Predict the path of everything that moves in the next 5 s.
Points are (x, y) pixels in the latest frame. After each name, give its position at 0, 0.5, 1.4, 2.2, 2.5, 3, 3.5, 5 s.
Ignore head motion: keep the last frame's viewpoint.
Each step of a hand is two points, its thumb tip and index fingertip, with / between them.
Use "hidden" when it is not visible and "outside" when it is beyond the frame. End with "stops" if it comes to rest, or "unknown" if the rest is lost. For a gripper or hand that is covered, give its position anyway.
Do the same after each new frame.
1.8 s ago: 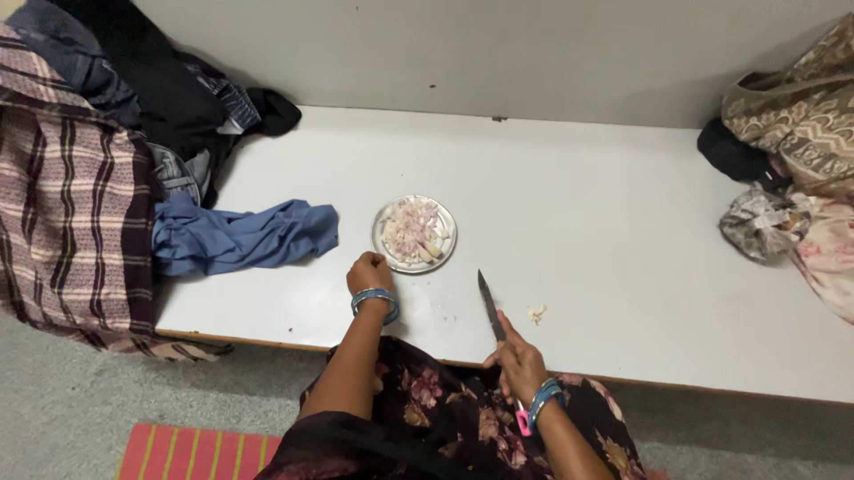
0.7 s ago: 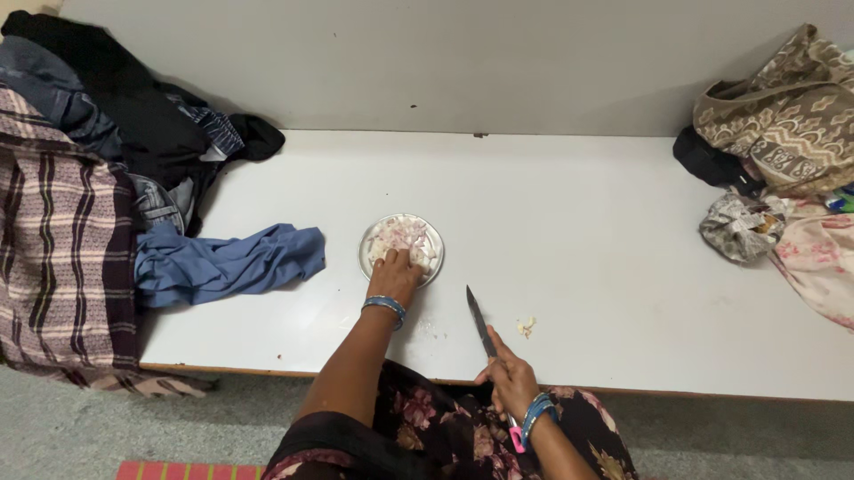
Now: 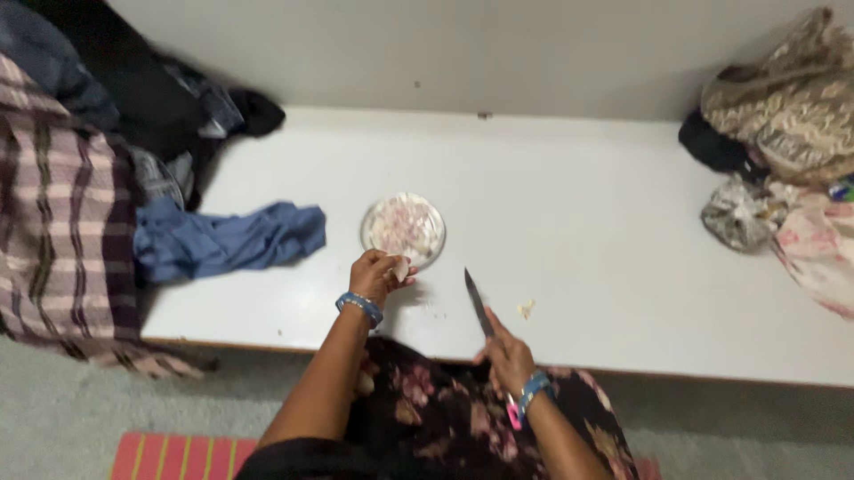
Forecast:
knife with pink handle: (488, 336) (487, 339) (467, 352) (451, 351) (447, 349) (453, 351) (472, 358) (547, 314)
peeled onion wedge: (402, 269) (424, 305) (418, 301) (424, 300) (422, 300) (424, 299) (421, 301) (426, 306)
left hand: (391, 258)/(388, 258) (432, 311)/(415, 293) (419, 313)/(416, 286) (423, 307)/(419, 295) (423, 307)/(419, 295) (423, 305)/(421, 294) (421, 308)/(422, 291) (487, 289)/(487, 288)
right hand: (491, 344)/(490, 311) (487, 341)/(485, 308) (475, 363)/(469, 329) (450, 357)/(448, 321) (447, 353)/(445, 319) (456, 362)/(445, 323) (472, 362)/(468, 324) (547, 312)/(567, 289)

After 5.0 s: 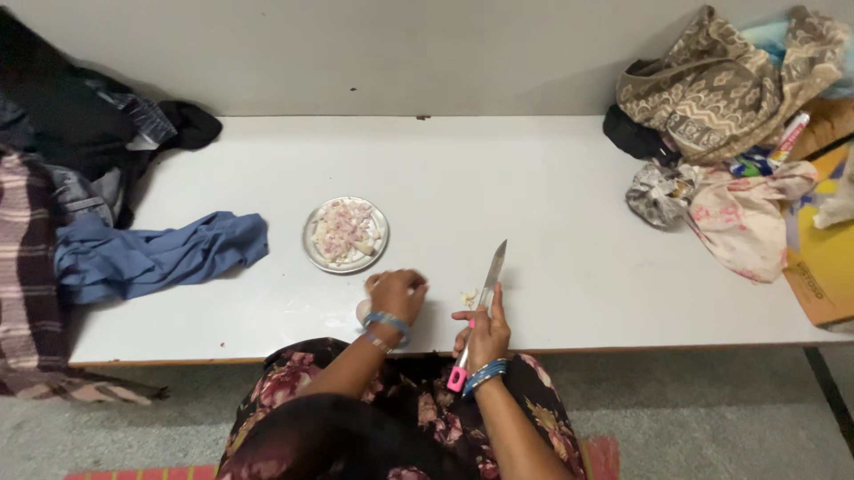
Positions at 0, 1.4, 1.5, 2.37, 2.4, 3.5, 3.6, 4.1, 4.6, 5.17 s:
knife with pink handle: (482, 308) (392, 344) (392, 345) (394, 344) (394, 344) (391, 346) (386, 346) (400, 348) (391, 343) (405, 349)
left hand: (424, 289)/(425, 288) (362, 311)/(364, 299) stops
right hand: (481, 306)/(500, 282) (396, 349)/(388, 318) (396, 348)/(387, 319) (400, 351)/(390, 319) (399, 348)/(389, 318) (397, 350)/(386, 318) (392, 353)/(378, 318) (409, 364)/(397, 328) (396, 352)/(384, 320) (415, 361)/(396, 328)

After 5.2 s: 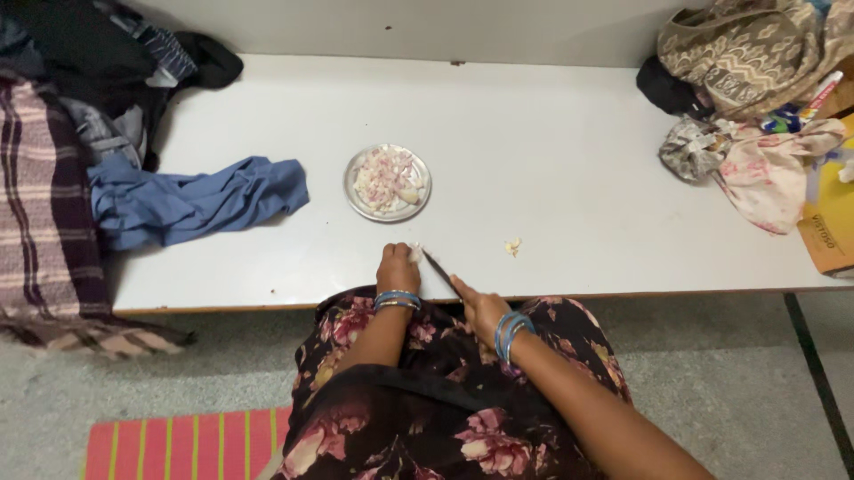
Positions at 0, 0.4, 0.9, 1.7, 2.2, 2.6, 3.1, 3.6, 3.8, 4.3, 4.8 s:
right hand: (474, 310)/(452, 278) (458, 298)/(440, 269) (469, 308)/(448, 275) (464, 313)/(449, 275) (460, 301)/(439, 268) (471, 314)/(449, 278) (466, 310)/(444, 271) (478, 312)/(454, 285) (484, 313)/(464, 285) (475, 292)/(459, 267) (481, 297)/(456, 261)

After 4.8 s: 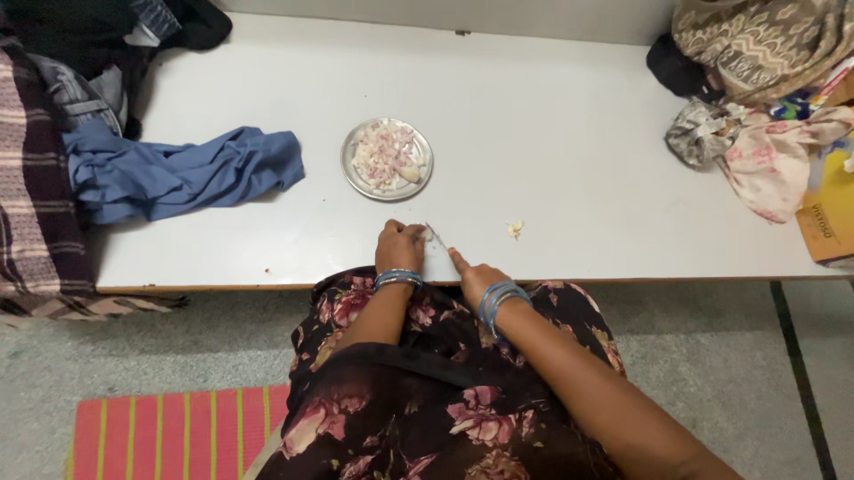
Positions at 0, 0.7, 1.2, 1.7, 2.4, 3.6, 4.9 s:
peeled onion wedge: (427, 236) (418, 235) (418, 236) (416, 235) (415, 237) (413, 240) (406, 244)
left hand: (421, 240)/(422, 230) (415, 247)/(411, 238) (414, 246)/(411, 241) (411, 244)/(409, 241) (412, 248)/(408, 245) (410, 245)/(407, 245) (398, 245)/(398, 246)
right hand: (479, 280)/(454, 244) (469, 292)/(447, 254) (465, 292)/(442, 252) (464, 294)/(443, 255) (480, 305)/(453, 267) (471, 303)/(450, 268) (473, 302)/(449, 265)

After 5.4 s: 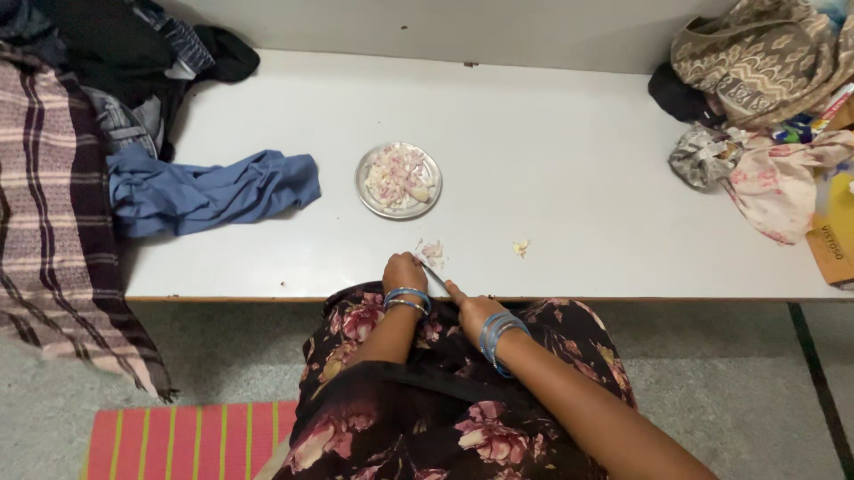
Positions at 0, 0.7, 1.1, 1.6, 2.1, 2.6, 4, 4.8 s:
knife with pink handle: (459, 300) (478, 300) (490, 295) (490, 283) stops
left hand: (415, 260)/(415, 263) (412, 264)/(412, 260) (418, 280)/(401, 262) (444, 277)/(432, 239) (432, 258)/(435, 251) (418, 249)/(417, 247) (415, 182)/(405, 176) (435, 196)/(435, 188)
right hand: (468, 315)/(449, 280) (489, 315)/(473, 285) (491, 295)/(483, 268) (491, 284)/(485, 257) stops

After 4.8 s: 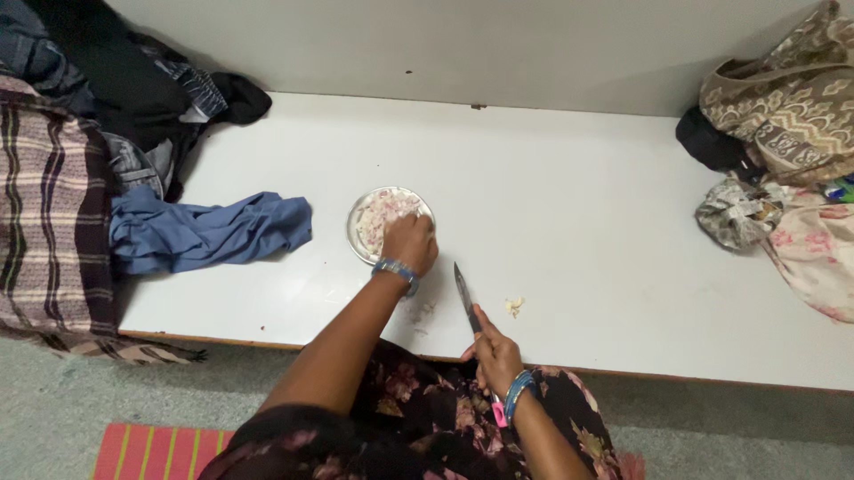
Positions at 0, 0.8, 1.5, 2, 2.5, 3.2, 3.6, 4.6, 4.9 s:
knife with pink handle: (478, 335) (441, 348) (433, 336) (445, 360) (461, 357) (461, 348) (471, 341) stops
left hand: (425, 239)/(427, 230) (402, 305)/(398, 292) (404, 303)/(398, 298) (397, 302)/(402, 300) (403, 315)/(398, 291) (418, 324)/(405, 282) (411, 306)/(413, 295) (418, 321)/(414, 313) (414, 306)/(418, 300)
right hand: (478, 334)/(477, 305) (451, 358)/(440, 320) (443, 353)/(428, 312) (453, 370)/(441, 334) (466, 359)/(460, 325) (464, 349)/(458, 317) (473, 340)/(472, 310) stops

